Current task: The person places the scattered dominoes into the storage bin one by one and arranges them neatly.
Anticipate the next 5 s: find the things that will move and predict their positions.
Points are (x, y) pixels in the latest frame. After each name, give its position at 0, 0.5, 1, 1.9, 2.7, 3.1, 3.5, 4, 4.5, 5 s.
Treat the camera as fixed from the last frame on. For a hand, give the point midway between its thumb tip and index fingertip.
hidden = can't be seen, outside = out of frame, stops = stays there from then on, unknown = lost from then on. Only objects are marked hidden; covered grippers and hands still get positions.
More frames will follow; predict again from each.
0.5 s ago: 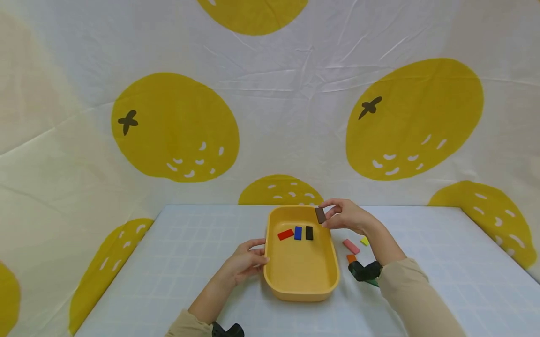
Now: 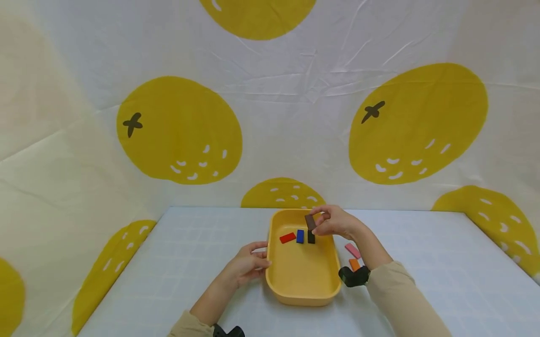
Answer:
brown domino: (310, 222) (300, 224) (289, 230) (283, 248) (285, 251) stops
right hand: (312, 226) (301, 228) (290, 235) (284, 252) (284, 255) (285, 247) (299, 229) (327, 222) (352, 225) (367, 234)

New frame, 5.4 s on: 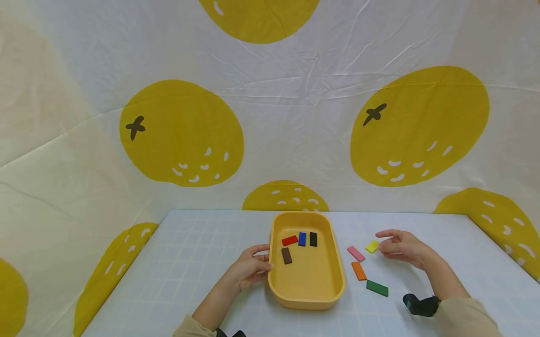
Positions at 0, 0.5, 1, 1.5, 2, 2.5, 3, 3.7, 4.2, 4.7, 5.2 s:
yellow domino: (373, 246) (373, 246) (374, 245) (373, 245) (371, 244) (359, 237) (345, 234) (324, 227) (310, 228) (303, 230) (296, 237)
right hand: (380, 245) (379, 248) (376, 250) (375, 250) (372, 247) (359, 242) (344, 238) (324, 231) (311, 232) (302, 234) (296, 242)

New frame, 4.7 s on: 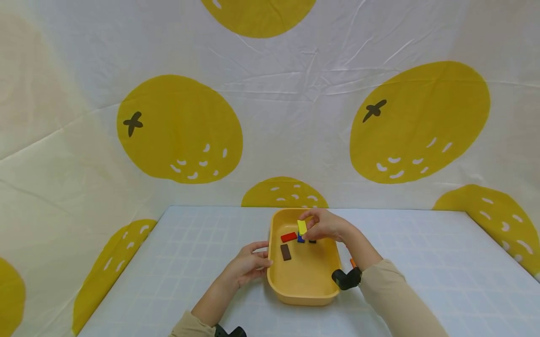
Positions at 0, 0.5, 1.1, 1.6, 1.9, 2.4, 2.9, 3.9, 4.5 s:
yellow domino: (302, 227) (295, 234) (297, 241) (294, 245) (294, 251) stops
right hand: (301, 231) (295, 239) (296, 246) (294, 249) (295, 248) (313, 226) (351, 233) (382, 279) (376, 287)

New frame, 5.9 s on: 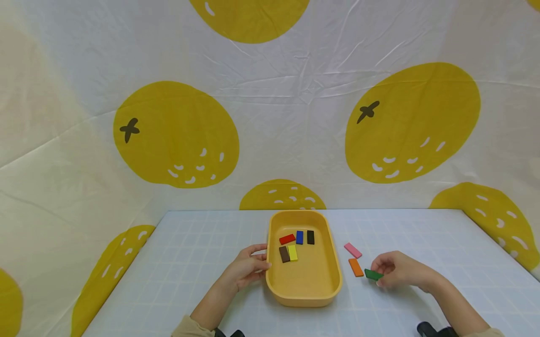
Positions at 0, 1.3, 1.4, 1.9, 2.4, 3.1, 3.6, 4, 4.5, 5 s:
green domino: (374, 275) (369, 259) (366, 259) (348, 248) (334, 238) (316, 227) (309, 225) (304, 226) (299, 235) (301, 243)
right hand: (376, 282) (367, 262) (365, 262) (346, 252) (331, 239) (315, 227) (309, 224) (304, 226) (299, 235) (300, 244)

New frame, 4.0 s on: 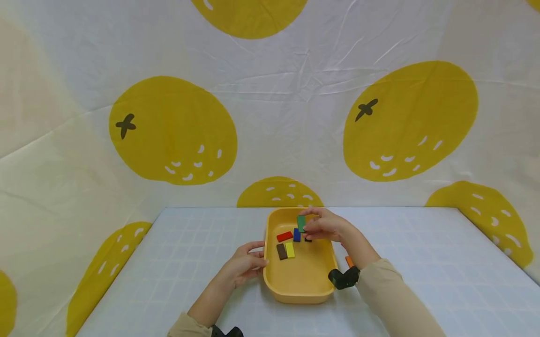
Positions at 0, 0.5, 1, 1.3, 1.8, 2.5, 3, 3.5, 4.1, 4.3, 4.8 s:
green domino: (301, 224) (297, 233) (299, 241) (299, 244) (300, 247) (303, 253) stops
right hand: (301, 224) (296, 232) (298, 242) (298, 245) (299, 248) (324, 224) (354, 238) (356, 249) (351, 252) (352, 252) (355, 248)

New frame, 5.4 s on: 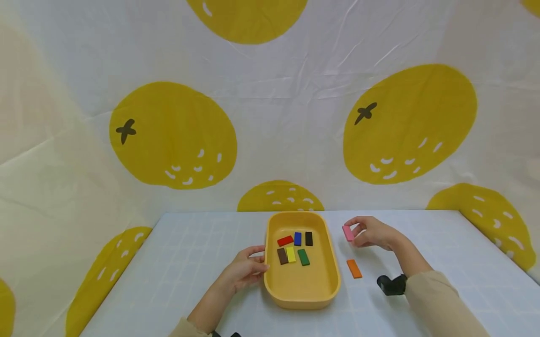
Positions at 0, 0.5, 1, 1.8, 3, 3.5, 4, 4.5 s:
pink domino: (348, 233) (332, 227) (319, 224) (311, 226) (310, 241) (315, 253) stops
right hand: (349, 237) (332, 230) (319, 228) (311, 230) (311, 246) (312, 243) (331, 233) (350, 249)

